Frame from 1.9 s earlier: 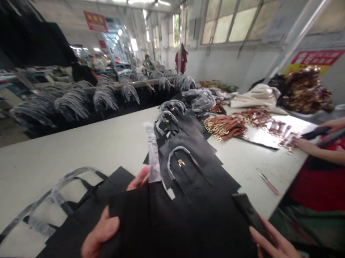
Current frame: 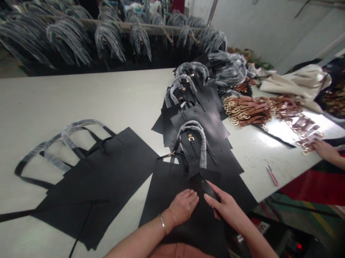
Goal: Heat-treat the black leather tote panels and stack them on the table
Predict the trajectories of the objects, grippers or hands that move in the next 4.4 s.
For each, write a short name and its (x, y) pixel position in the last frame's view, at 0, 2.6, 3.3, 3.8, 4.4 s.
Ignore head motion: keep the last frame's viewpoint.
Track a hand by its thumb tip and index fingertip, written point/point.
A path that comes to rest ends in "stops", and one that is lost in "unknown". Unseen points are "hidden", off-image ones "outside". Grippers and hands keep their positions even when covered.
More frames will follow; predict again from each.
black handheld electric tool with hose: (209, 192) hidden (195, 186) (188, 193) (194, 181)
black leather tote panel with handle: (182, 206) (180, 192) (158, 213) (160, 208) (161, 206)
left hand: (195, 204)/(200, 199) (185, 155)/(190, 156) (169, 194)/(171, 187) (173, 189)/(177, 179) (173, 190)/(176, 181)

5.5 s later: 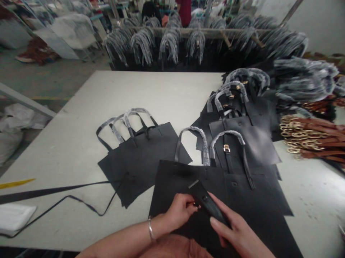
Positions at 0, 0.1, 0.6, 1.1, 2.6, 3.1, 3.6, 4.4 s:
black handheld electric tool with hose: (209, 204) (209, 199) (218, 202) (227, 205) (218, 197) (224, 198) (215, 201) (205, 189)
black leather tote panel with handle: (190, 206) (191, 206) (184, 197) (133, 164) (123, 138) stops
left hand: (197, 206)/(195, 211) (193, 198)/(193, 201) (178, 169)/(174, 164) (150, 150)/(146, 140) (214, 215)/(224, 216) (204, 190)/(206, 188) (201, 183)/(198, 183) (201, 208)/(204, 209)

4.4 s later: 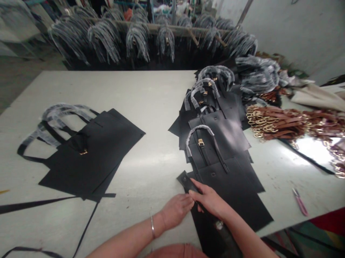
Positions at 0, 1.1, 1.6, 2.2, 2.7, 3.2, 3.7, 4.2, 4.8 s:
black handheld electric tool with hose: (192, 189) (239, 183) (245, 187) (278, 214) outside (240, 200) (216, 171) (230, 178) (237, 194)
left hand: (192, 209)/(195, 209) (201, 194)/(210, 185) (200, 193)/(209, 184) (192, 189)/(203, 183) (202, 185)/(202, 175) (203, 204)/(206, 191) (204, 204)/(207, 191) (199, 162)/(207, 158) (193, 166)/(196, 164)
right hand: (191, 192)/(190, 180) (233, 171)/(229, 170) (237, 175)/(233, 173) (273, 202)/(269, 197) outside (240, 198)/(235, 185) (213, 165)/(209, 160) (230, 178)/(227, 169) (238, 198)/(234, 185)

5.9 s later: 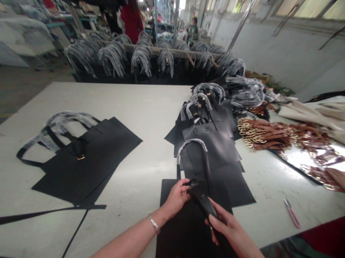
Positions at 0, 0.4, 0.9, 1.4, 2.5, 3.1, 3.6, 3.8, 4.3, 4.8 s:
black handheld electric tool with hose: (206, 205) (210, 195) (217, 195) (241, 212) (207, 190) (195, 193) (183, 191) (177, 187) (173, 186) (199, 178)
black leather tote panel with handle: (191, 222) (192, 222) (193, 221) (146, 226) (177, 211) (177, 210) (176, 209) (176, 209) (176, 209) (176, 198)
left hand: (195, 194)/(191, 181) (179, 187)/(177, 179) (180, 188)/(179, 183) (171, 162)/(174, 149) (185, 202)/(189, 193) (183, 203)/(187, 197) (183, 206)/(187, 203) (183, 207)/(186, 205) (182, 205)/(185, 204) (184, 164)/(184, 163)
right hand: (208, 211)/(205, 195) (206, 188)/(206, 181) (217, 197)/(217, 186) (241, 215)/(241, 203) (204, 192)/(204, 181) (191, 191)/(189, 182) (181, 193)/(178, 182) (174, 190)/(173, 180) (169, 188)/(169, 177) (196, 181)/(200, 172)

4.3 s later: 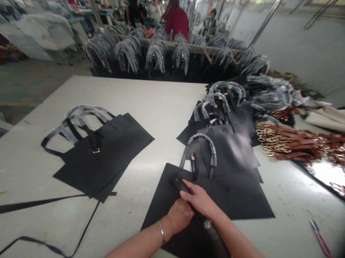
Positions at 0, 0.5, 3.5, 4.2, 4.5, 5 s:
black handheld electric tool with hose: (186, 191) (217, 187) hidden hidden (213, 191) (206, 191)
black leather tote panel with handle: (188, 214) (189, 204) (98, 160) (110, 164) stops
left hand: (193, 211)/(196, 210) (197, 168)/(197, 167) (146, 142)/(145, 135) (198, 165)/(197, 165) (200, 175)/(199, 171) (200, 183)/(200, 177)
right hand: (183, 193)/(182, 180) (215, 191)/(216, 180) unknown

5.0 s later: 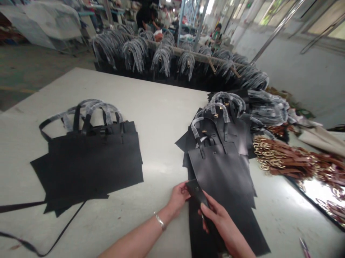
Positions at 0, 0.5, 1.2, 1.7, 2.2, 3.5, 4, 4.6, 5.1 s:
black handheld electric tool with hose: (202, 200) (235, 234) outside outside outside outside outside outside outside
black leather tote panel with handle: (222, 173) (222, 173) (222, 173) (222, 173) (201, 231) (199, 226) stops
left hand: (196, 191)/(195, 184) (200, 198)/(204, 189) (207, 209)/(208, 190) (205, 213)/(206, 200) (199, 228)/(203, 215) (208, 252)/(216, 237) outside (232, 248)/(235, 253) (222, 248)/(227, 232)
right hand: (200, 197)/(199, 186) (235, 239)/(233, 221) outside outside/(222, 254) outside/(260, 257) outside outside outside outside

